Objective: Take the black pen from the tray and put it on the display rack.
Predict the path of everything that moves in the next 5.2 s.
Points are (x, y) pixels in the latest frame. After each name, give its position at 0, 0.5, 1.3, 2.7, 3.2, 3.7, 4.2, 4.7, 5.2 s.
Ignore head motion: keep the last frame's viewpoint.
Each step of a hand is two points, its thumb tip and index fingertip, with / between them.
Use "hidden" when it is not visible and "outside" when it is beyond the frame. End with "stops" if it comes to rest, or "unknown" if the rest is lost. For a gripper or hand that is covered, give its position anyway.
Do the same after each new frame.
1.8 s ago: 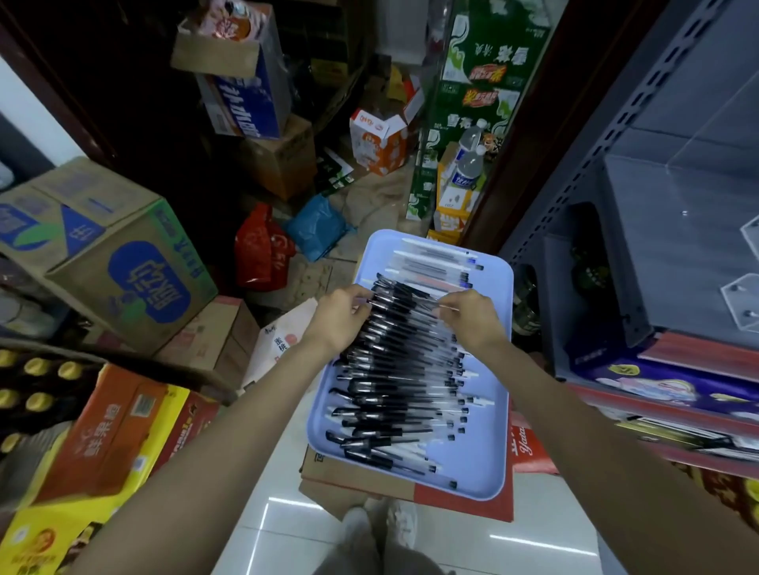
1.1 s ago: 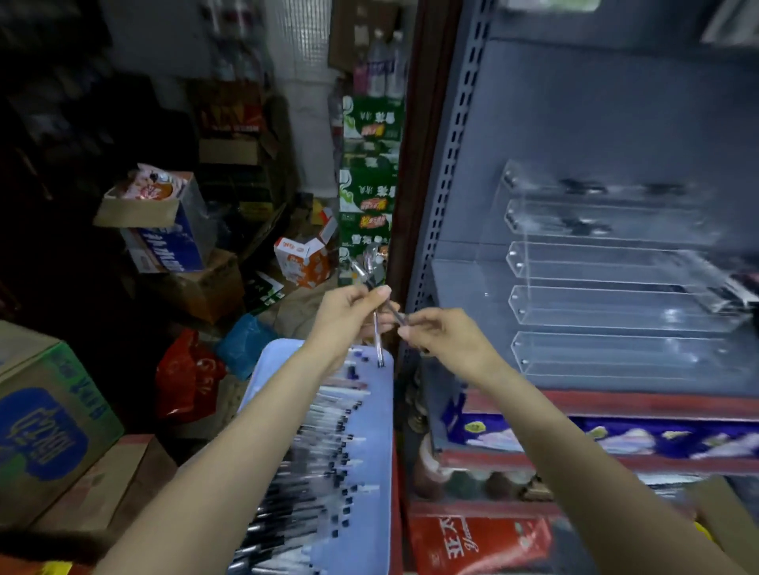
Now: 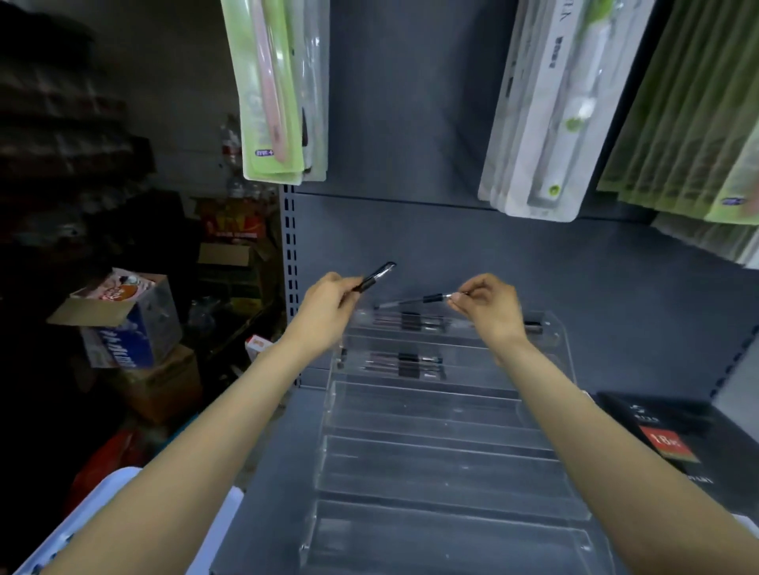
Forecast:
black gel pen: (361, 287) (365, 289) (395, 304) hidden hidden hidden hidden hidden hidden
black gel pen: hidden hidden hidden hidden (113, 550) (116, 520) (76, 475) (366, 410) (486, 320)
black gel pen: hidden hidden hidden hidden (118, 551) (111, 526) (81, 461) (299, 392) (422, 308)
left hand: (355, 292)/(369, 276) (358, 289)/(366, 284) (353, 300)/(339, 287) (26, 564)/(46, 554) (52, 571)/(85, 538) (56, 535)/(76, 528) (91, 449)/(94, 465) (336, 408)/(325, 419) (443, 316)/(445, 315)
right hand: (451, 297)/(461, 293) (432, 307)/(432, 309) (436, 298)/(431, 299) (98, 561)/(103, 550) (126, 561)/(141, 561) (107, 540)/(111, 555) (105, 450)/(128, 428) (418, 408)/(407, 404) (570, 340)/(573, 325)

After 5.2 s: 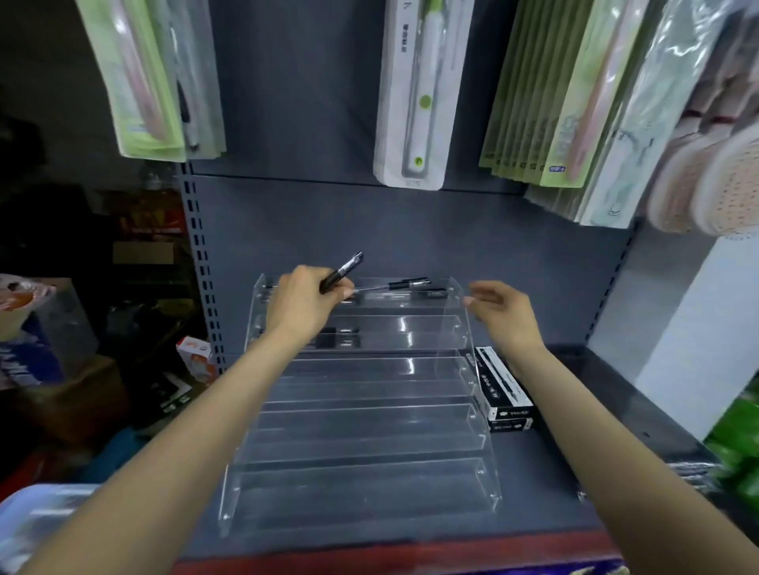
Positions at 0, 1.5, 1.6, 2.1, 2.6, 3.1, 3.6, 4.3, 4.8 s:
black gel pen: (389, 287) (419, 298) (419, 298) hidden hidden hidden hidden hidden hidden
black gel pen: (330, 281) (417, 291) (417, 290) hidden hidden hidden hidden hidden hidden
left hand: (350, 287)/(352, 286) (400, 288)/(400, 288) (401, 292)/(401, 292) (399, 292)/(397, 286) (68, 517)/(68, 519) outside outside outside (18, 461)/outside
right hand: (462, 299)/(465, 287) (450, 300)/(451, 278) (452, 300)/(452, 278) (448, 299)/(433, 285) (146, 491)/(133, 485) outside outside outside (29, 454)/(59, 435)

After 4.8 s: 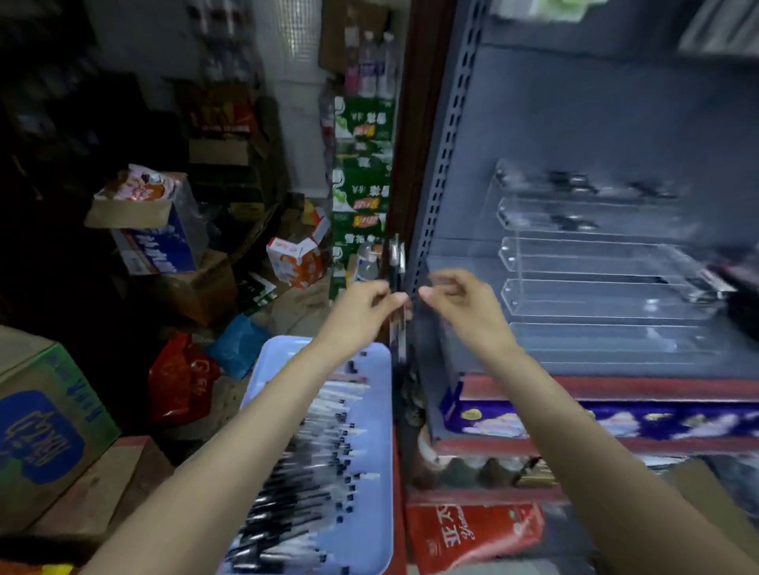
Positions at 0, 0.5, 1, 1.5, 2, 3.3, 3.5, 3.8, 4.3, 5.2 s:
black gel pen: (395, 302) (664, 245) (611, 165) (570, 170) (565, 173) hidden hidden hidden hidden hidden
black gel pen: (402, 296) (634, 218) (589, 147) (582, 141) (582, 149) (579, 170) (576, 171) (569, 174) (571, 173) (575, 170)
left hand: (405, 293)/(384, 315) (629, 235)/(621, 252) (568, 156)/(574, 139) (561, 149)/(566, 139) (563, 153)/(563, 149) (545, 161)/(543, 156) (549, 170)/(547, 164) (544, 173)/(541, 173) (539, 170)/(540, 173) (558, 163)/(554, 158)
right hand: (418, 288)/(422, 278) (714, 234)/(727, 230) (662, 162)/(662, 160) (597, 163)/(595, 165) (592, 174)/(587, 172) (610, 161)/(604, 161) (603, 165)/(594, 165) (593, 170)/(580, 172) (596, 174)/(595, 176) (610, 164)/(600, 163)

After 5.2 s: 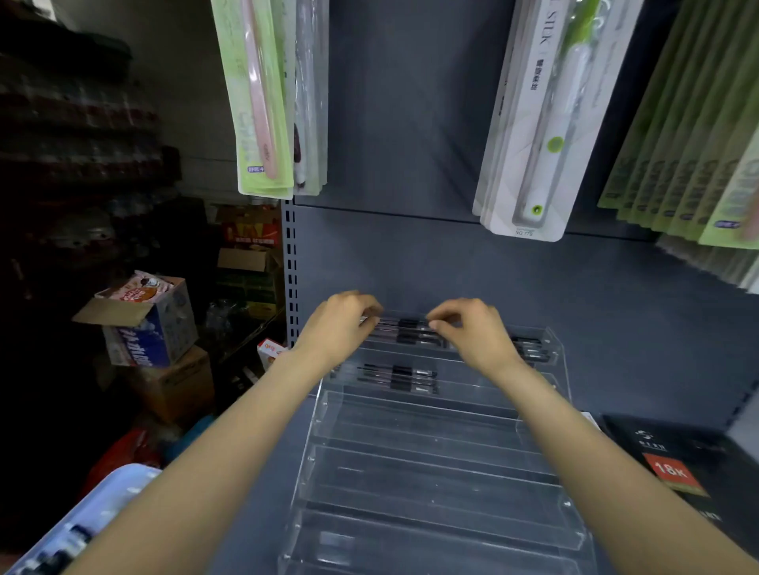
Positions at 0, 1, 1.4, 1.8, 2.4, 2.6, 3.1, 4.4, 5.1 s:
black gel pen: hidden hidden hidden outside (64, 490) (92, 477) (411, 423) (504, 337) hidden
black gel pen: hidden hidden hidden (85, 572) (65, 483) (91, 488) (332, 400) (465, 311) (508, 331)
left hand: (375, 315)/(380, 308) outside/(16, 569) outside/(52, 561) (44, 553)/(61, 542) (74, 477)/(72, 495) (115, 457)/(83, 479) (366, 425)/(363, 432) (466, 316)/(465, 317) (475, 327)/(477, 325)
right hand: (432, 321)/(426, 319) (76, 574)/(91, 553) outside outside (69, 529)/(75, 529) (113, 468)/(124, 458) (459, 419)/(466, 419) (544, 344)/(550, 318) (547, 338)/(551, 319)

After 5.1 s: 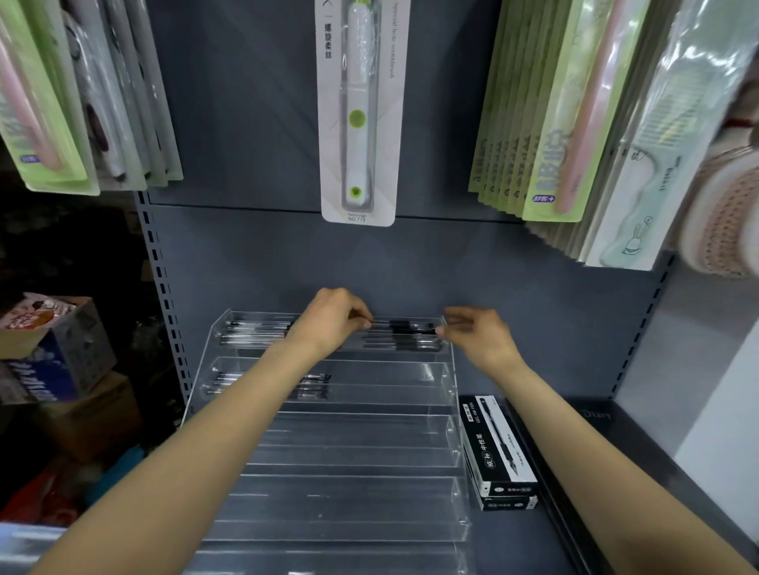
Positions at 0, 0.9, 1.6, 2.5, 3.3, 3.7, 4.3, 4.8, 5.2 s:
black gel pen: hidden hidden hidden hidden outside outside outside (267, 384) (376, 326)
black gel pen: hidden hidden hidden hidden hidden outside outside (252, 369) (322, 306)
left hand: (366, 323)/(370, 320) (373, 330)/(377, 324) (370, 321)/(371, 308) outside outside outside outside (257, 383)/(248, 402) (331, 329)/(331, 332)
right hand: (435, 328)/(442, 307) (438, 342)/(443, 318) (413, 340)/(408, 319) outside outside outside outside (297, 370)/(293, 361) (414, 325)/(425, 311)

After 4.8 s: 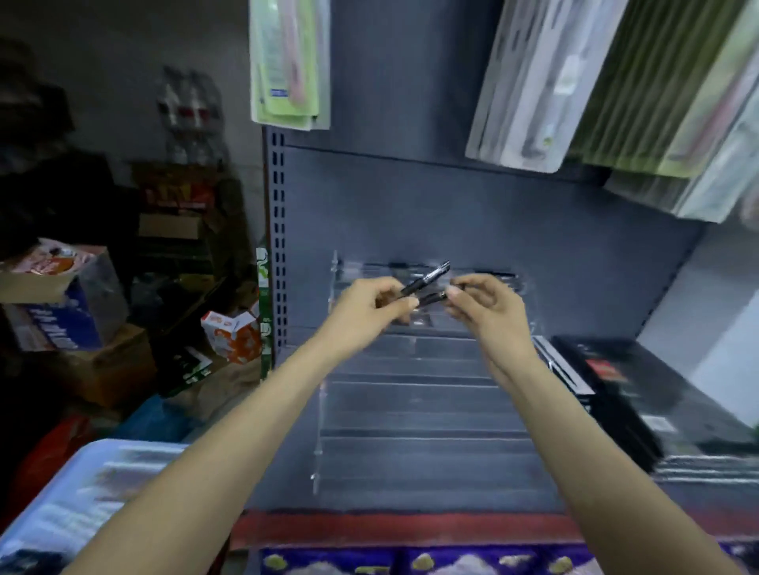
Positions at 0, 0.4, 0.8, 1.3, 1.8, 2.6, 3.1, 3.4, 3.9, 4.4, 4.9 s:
black gel pen: (419, 302) (478, 265) (493, 268) (493, 268) hidden hidden hidden hidden hidden hidden hidden
black gel pen: (412, 288) (443, 245) (460, 246) (472, 256) (492, 263) (495, 271) hidden hidden hidden hidden hidden
black gel pen: hidden hidden hidden hidden hidden hidden hidden hidden hidden (44, 568) (35, 555)
left hand: (416, 300)/(409, 314) (450, 264)/(449, 267) (465, 254)/(460, 257) (477, 260)/(463, 267) (474, 259)/(473, 260) (486, 274)/(489, 271) (470, 268)/(476, 264) (357, 316)/(360, 313) outside outside outside
right hand: (447, 290)/(452, 281) (517, 263)/(521, 254) (522, 285)/(529, 263) (524, 255)/(525, 236) (530, 261)/(528, 252) (530, 284)/(519, 276) (516, 274)/(508, 260) (394, 311)/(384, 306) (42, 541)/(44, 525) (84, 568)/(88, 568) (53, 574)/(66, 564)

